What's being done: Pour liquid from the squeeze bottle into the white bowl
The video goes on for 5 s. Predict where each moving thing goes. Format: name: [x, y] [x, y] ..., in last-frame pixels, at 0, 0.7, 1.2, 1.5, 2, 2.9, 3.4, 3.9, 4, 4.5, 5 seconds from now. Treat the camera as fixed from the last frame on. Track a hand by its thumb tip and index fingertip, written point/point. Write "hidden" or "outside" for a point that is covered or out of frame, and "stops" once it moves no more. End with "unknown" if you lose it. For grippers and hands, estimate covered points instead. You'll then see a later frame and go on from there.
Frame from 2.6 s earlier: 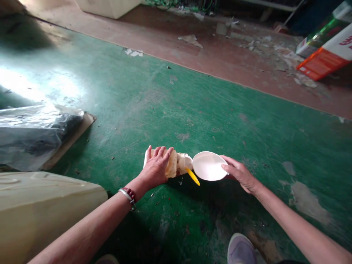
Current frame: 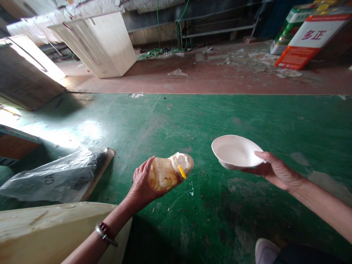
stained squeeze bottle with yellow nozzle: [164, 173] [160, 169] [162, 170] [171, 175] [180, 169] [177, 170] stops
white bowl: [238, 153] [232, 153] [231, 154] [225, 161] [213, 164] [201, 163] [201, 162] [200, 162] [200, 162] [200, 163] [202, 164]
left hand: [168, 187]/[154, 159] [164, 182]/[147, 156] [164, 182]/[153, 156] [169, 187]/[167, 162] [179, 179]/[179, 157] [176, 178]/[178, 157] stops
right hand: [253, 152]/[244, 147] [248, 151]/[238, 148] [246, 152]/[236, 149] [238, 159]/[232, 154] [221, 160]/[222, 155] [207, 161]/[209, 151] [205, 161]/[207, 150] [205, 161]/[207, 150] [205, 161]/[207, 150] [205, 161]/[206, 150] [207, 161]/[209, 154]

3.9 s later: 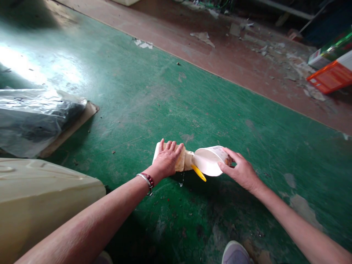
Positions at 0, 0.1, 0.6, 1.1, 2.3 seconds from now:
white bowl: [210, 161] [210, 160] [209, 161] [210, 163] [215, 176]
left hand: [172, 169]/[183, 145] [172, 168]/[183, 145] [172, 168]/[182, 145] [173, 168]/[183, 145] [177, 174]/[185, 143]
right hand: [220, 162]/[222, 148] [220, 162]/[222, 149] [219, 163]/[221, 149] [220, 163]/[220, 153] [228, 176]/[223, 167]

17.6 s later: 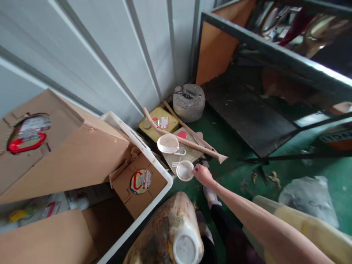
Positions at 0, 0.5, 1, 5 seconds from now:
round white plastic lid: [185, 171] outside outside hidden
right hand: [194, 171]/[196, 173] outside unknown

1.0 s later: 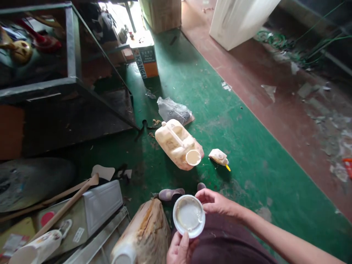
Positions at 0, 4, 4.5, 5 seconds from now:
left hand: [187, 229]/[186, 228] [235, 166]/[239, 158] [226, 158]/[233, 153] [227, 158]/[233, 153]
right hand: [201, 210]/[197, 202] [276, 208]/[271, 208] [241, 180]/[244, 175] [232, 173]/[236, 170]

